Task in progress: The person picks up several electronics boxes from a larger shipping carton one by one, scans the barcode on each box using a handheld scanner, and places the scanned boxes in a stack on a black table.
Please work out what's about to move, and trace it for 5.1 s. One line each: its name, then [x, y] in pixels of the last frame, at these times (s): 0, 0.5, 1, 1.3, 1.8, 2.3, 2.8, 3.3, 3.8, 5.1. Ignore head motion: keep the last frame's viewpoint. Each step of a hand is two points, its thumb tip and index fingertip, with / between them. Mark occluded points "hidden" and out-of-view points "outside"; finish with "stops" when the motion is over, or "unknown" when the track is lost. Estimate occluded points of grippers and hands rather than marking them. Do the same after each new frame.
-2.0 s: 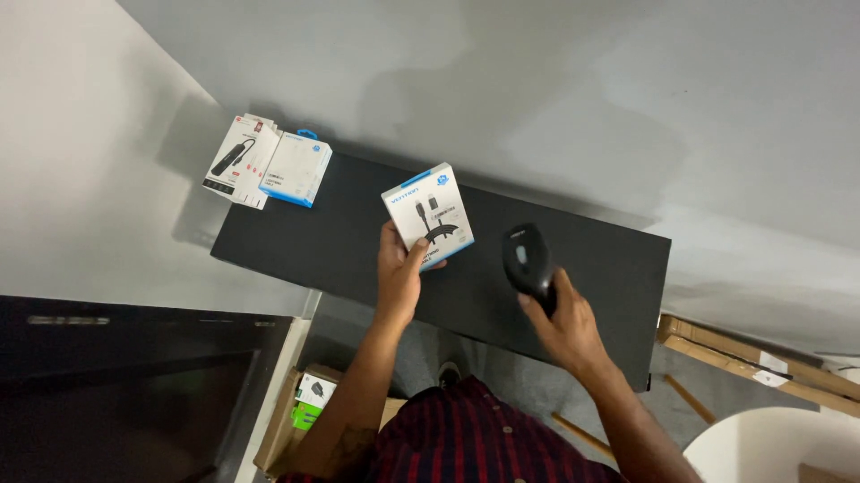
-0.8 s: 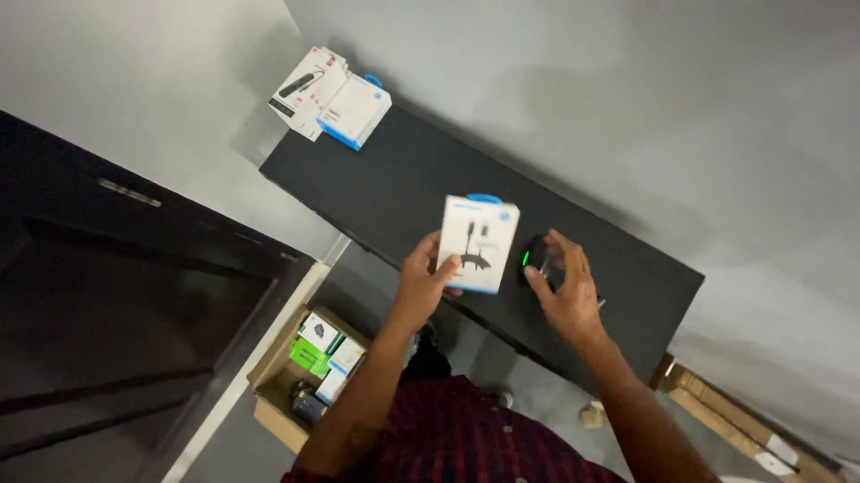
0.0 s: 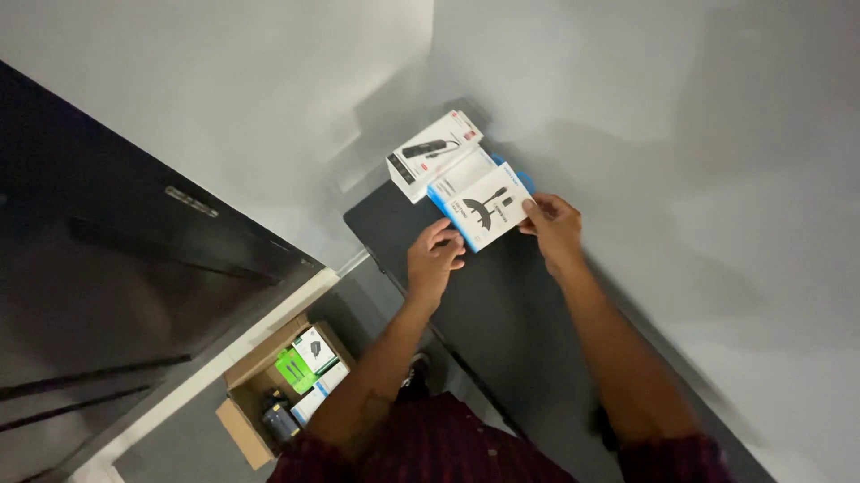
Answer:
white and blue cable box: [488, 207] [473, 184] [473, 182] [474, 182] [473, 181] [474, 185] [466, 188] stops
left hand: [461, 239]/[446, 223] [465, 230]/[437, 207] [470, 237]/[439, 208] [468, 235]/[440, 206] [471, 235]/[442, 209] [486, 246]/[444, 221] [540, 315]/[539, 311] outside outside outside
right hand: [525, 201]/[529, 198] [506, 178]/[515, 177] [505, 181]/[511, 181] [506, 180]/[514, 179] [507, 180]/[513, 179] [513, 180]/[524, 182] [629, 312]/[636, 293] outside outside outside

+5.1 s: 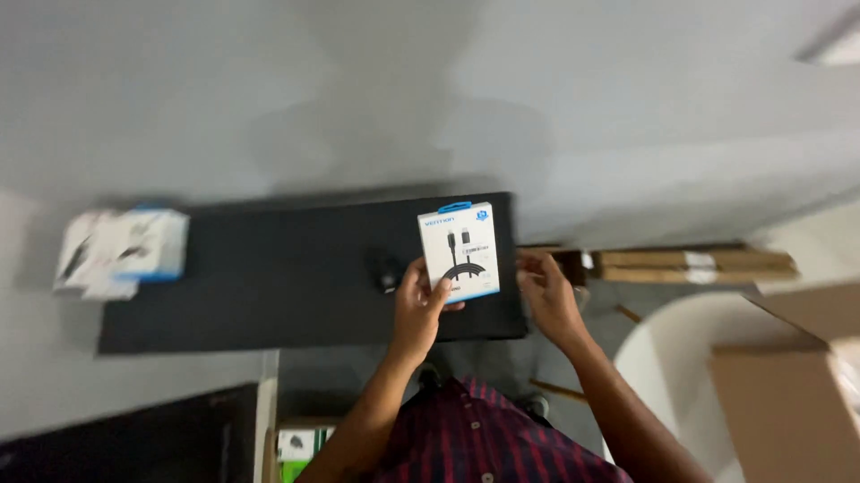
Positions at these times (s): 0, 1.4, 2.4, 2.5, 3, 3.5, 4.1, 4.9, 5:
black handheld barcode scanner: [387, 275] [396, 273] [386, 277] [386, 277] [401, 260] [408, 260] [382, 272] stops
white and blue cable box: [460, 252] [302, 233] [285, 232] [284, 232] [275, 239] [301, 261] [304, 282] [119, 236] [115, 235]
left hand: [448, 278]/[439, 256] [310, 261]/[302, 243] [304, 260]/[295, 241] [303, 260]/[295, 242] [300, 262]/[292, 249] [323, 284]/[313, 273] [320, 304]/[313, 287] [191, 295]/[187, 295] [199, 285]/[183, 287]
right hand: [521, 271]/[522, 256] [399, 312]/[404, 314] [394, 317]/[409, 327] [395, 314]/[404, 318] [429, 288]/[426, 252] [430, 286]/[428, 246] [348, 249]/[341, 215] [198, 201]/[210, 194] [195, 200]/[209, 193]

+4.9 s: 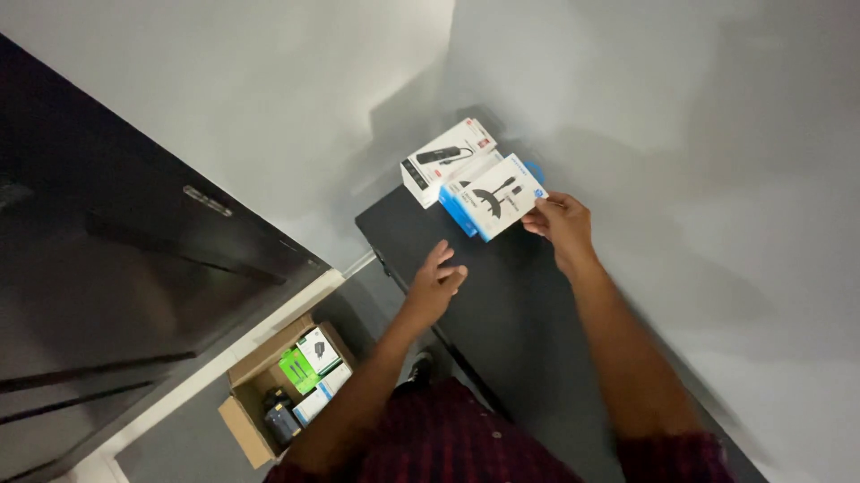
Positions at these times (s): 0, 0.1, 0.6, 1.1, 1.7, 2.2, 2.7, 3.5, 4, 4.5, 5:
white and blue cable box: [501, 196] [497, 190] [486, 183] [486, 181] [490, 196] stops
left hand: [466, 269]/[444, 245] [475, 265]/[448, 235] [492, 245]/[452, 205] [489, 241]/[450, 207] [509, 275]/[502, 262] [604, 393]/[601, 388] outside outside outside outside outside
right hand: [540, 200]/[543, 196] [536, 195]/[541, 193] [521, 189]/[529, 190] [519, 188]/[526, 188] [598, 273]/[610, 263] [705, 466]/[705, 444] outside outside outside outside outside

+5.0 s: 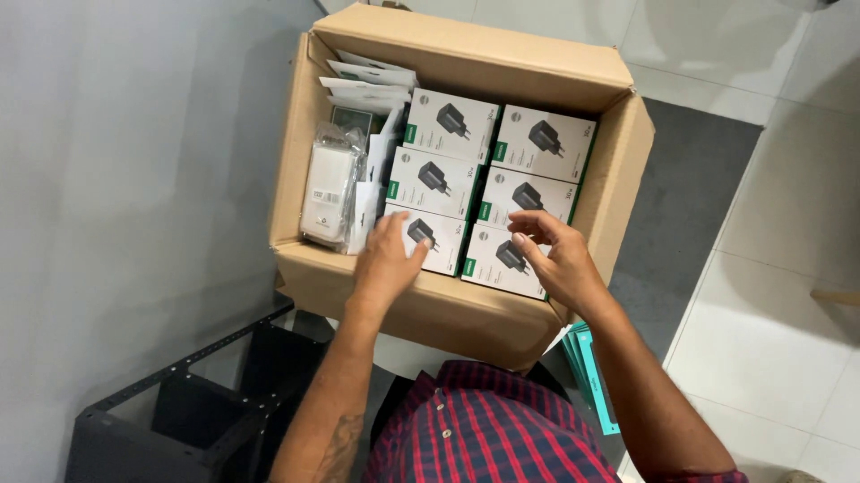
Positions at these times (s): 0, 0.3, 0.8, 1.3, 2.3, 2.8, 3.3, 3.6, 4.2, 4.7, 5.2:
white and green charger box: [507, 259] [507, 259] [517, 257] [505, 268] outside outside outside outside outside outside outside
left hand: [429, 245]/[410, 216] [495, 261]/[463, 226] [491, 249]/[478, 224] [482, 255]/[466, 213] outside outside outside outside outside outside outside
right hand: [515, 236]/[509, 216] [533, 236]/[527, 214] [538, 247]/[534, 223] [523, 258]/[528, 215] outside outside outside outside outside outside [165, 477]/[160, 453]

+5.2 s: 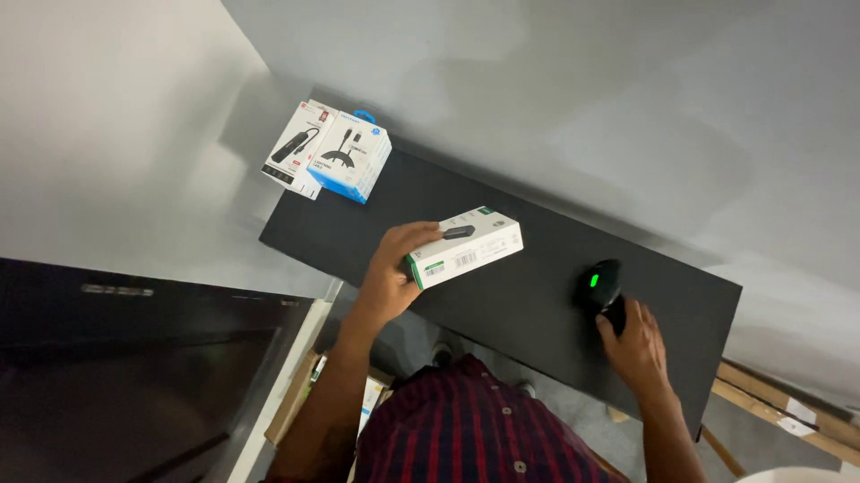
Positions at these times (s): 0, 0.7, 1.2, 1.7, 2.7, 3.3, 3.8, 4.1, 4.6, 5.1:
black handheld barcode scanner: [601, 288] [582, 338] [594, 345] [586, 342] [576, 339] [595, 301] [599, 299] [595, 291] stops
white and green charger box: [465, 247] [474, 256] [478, 266] [475, 262] [469, 259] [460, 263] [452, 265] [449, 265] [424, 255] [354, 208]
left hand: [441, 267]/[442, 235] [441, 280]/[449, 248] [455, 289]/[454, 258] [453, 287]/[449, 254] [444, 283]/[446, 251] [440, 293]/[436, 260] [426, 290]/[426, 263] [439, 294]/[425, 265] [433, 302]/[405, 264] [380, 231]/[328, 213]
right hand: [599, 321]/[618, 312] [562, 369]/[588, 400] [573, 374]/[589, 401] [565, 372]/[585, 403] [559, 370]/[579, 401] [591, 333]/[614, 310] [589, 329]/[623, 295] [585, 325]/[634, 285] [431, 273]/[445, 257] [371, 237]/[381, 206]

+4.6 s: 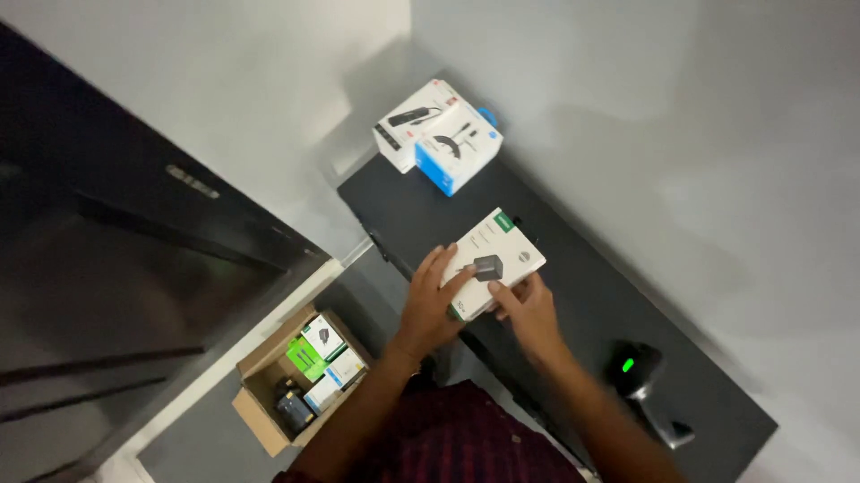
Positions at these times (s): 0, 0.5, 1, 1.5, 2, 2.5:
white and green charger box: [490, 264] [438, 192] [434, 174] stops
left hand: [483, 311]/[472, 265] [455, 224]/[408, 186] [455, 200]/[393, 165] [456, 201]/[395, 156] [451, 205]/[395, 171] [459, 212]/[403, 184]
right hand: [490, 283]/[505, 273] [445, 225]/[465, 200] [433, 205]/[472, 184] [434, 202]/[469, 185] [468, 193]/[489, 186] [483, 130]/[494, 139]

